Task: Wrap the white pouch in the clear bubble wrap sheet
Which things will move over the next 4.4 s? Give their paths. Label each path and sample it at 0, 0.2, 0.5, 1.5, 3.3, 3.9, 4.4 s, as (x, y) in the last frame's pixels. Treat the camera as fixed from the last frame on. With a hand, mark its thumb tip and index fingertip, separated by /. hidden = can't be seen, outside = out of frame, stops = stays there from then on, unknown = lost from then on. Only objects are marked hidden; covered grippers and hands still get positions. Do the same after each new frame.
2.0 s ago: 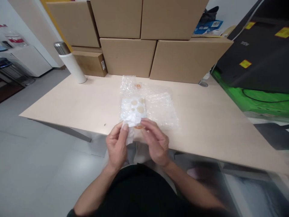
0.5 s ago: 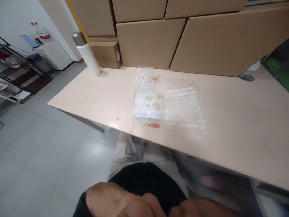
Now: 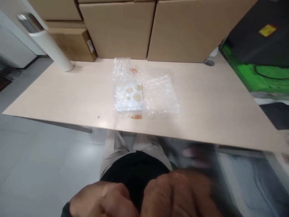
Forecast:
white pouch with yellow spots: (129, 96) (129, 96) (129, 96) (155, 89) hidden (144, 94) (142, 92)
clear bubble wrap sheet: (144, 93) (144, 93) (145, 94) (155, 90) hidden (146, 98) (144, 97)
crumpled white tissue: hidden hidden (89, 110) (71, 86) stops

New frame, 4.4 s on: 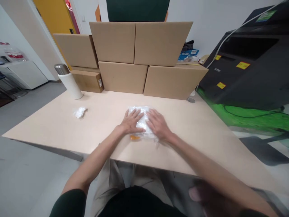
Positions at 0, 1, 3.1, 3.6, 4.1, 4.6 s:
white pouch with yellow spots: (141, 120) (142, 120) (131, 119) stops
clear bubble wrap sheet: (143, 124) (143, 122) (150, 120) (147, 120) (146, 121) (145, 121)
crumpled white tissue: (80, 112) (80, 112) (83, 107) (88, 94) stops
left hand: (145, 131)/(144, 114) (145, 139)/(144, 121) (88, 109)/(81, 107) (114, 103)/(110, 99) (118, 119)/(110, 109) (101, 119)/(100, 119)
right hand: (149, 121)/(148, 113) (157, 113)/(157, 111) (176, 114)/(177, 111) (180, 109)/(179, 110) (172, 110)/(178, 105) unknown

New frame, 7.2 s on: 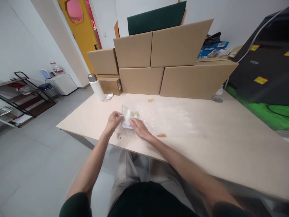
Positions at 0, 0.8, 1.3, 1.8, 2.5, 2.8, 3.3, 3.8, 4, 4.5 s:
white pouch with yellow spots: (131, 119) (148, 119) (164, 122) (173, 117) (164, 134) (161, 125) (158, 122) (159, 121) stops
clear bubble wrap sheet: (156, 119) (163, 119) (171, 120) (176, 118) (167, 137) (162, 126) (160, 125) (160, 124) (161, 123) (161, 121)
left hand: (126, 113)/(123, 114) (153, 124)/(153, 121) (160, 113)/(162, 111) (181, 130)/(182, 124) (154, 110)/(158, 113) (149, 109)/(155, 112) (154, 119)/(153, 110) (154, 133)/(153, 112) (153, 131)/(152, 111) (167, 137)/(168, 132)
right hand: (129, 120)/(127, 122) (155, 120)/(154, 122) unknown

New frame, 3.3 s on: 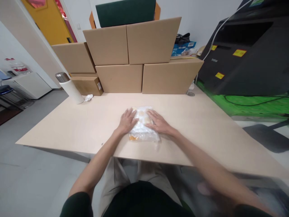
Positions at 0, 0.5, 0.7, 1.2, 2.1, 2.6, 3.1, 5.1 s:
white pouch with yellow spots: (142, 122) (143, 121) (143, 120) (142, 119) (125, 117) (130, 121) (130, 121) (111, 120)
left hand: (137, 120)/(136, 110) (138, 133)/(136, 112) (137, 132)/(135, 111) (150, 136)/(151, 131) (106, 123)/(109, 125) (116, 127)/(106, 121) (115, 125)/(117, 126) (103, 118)/(102, 118)
right hand: (145, 125)/(146, 112) (149, 133)/(147, 113) (148, 132)/(147, 113) (156, 118)/(156, 112) (167, 111)/(169, 107) (178, 106)/(181, 106) (163, 112)/(167, 111) (109, 117)/(108, 117)

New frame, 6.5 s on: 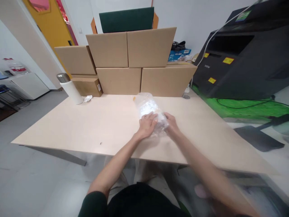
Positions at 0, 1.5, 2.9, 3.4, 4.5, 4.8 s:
white pouch with yellow spots: (149, 113) (137, 120) (137, 120) (141, 121) (123, 121) (123, 121)
clear bubble wrap sheet: (151, 115) (139, 123) (139, 123) (141, 122) (137, 124) (136, 126)
left hand: (157, 119)/(157, 115) (129, 115)/(124, 109) (134, 133)/(132, 113) (146, 137)/(140, 118) (109, 128)/(106, 124) (117, 129)/(100, 122)
right hand: (158, 116)/(158, 115) (143, 113)/(144, 111) (141, 132)/(141, 114) (152, 114)/(152, 112) (172, 104)/(173, 106) (159, 111)/(162, 109)

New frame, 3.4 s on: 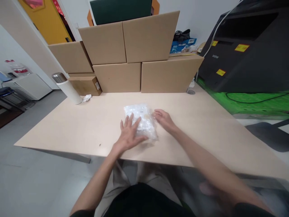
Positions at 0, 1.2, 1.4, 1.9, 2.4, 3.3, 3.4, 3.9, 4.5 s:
white pouch with yellow spots: (140, 121) (122, 121) (121, 121) (124, 119) (128, 148) (136, 164) (137, 166) (137, 167) (137, 179)
clear bubble wrap sheet: (141, 122) (137, 124) (136, 125) (145, 122) (155, 119) (150, 120) (149, 121) (146, 121) (145, 121)
left hand: (146, 138)/(140, 118) (107, 129)/(105, 125) (116, 130)/(98, 123) (121, 131)/(122, 129) (104, 123)/(102, 126) (145, 183)/(142, 165) (146, 185)/(142, 165) (138, 172)/(140, 167) (132, 177)/(131, 179)
right hand: (152, 113)/(153, 110) (174, 101)/(175, 103) (160, 109)/(164, 107) (166, 108)/(172, 101) (180, 107)/(184, 102) (177, 112)/(179, 104) (175, 112)/(178, 105) (172, 112)/(174, 107) (171, 112)/(173, 108)

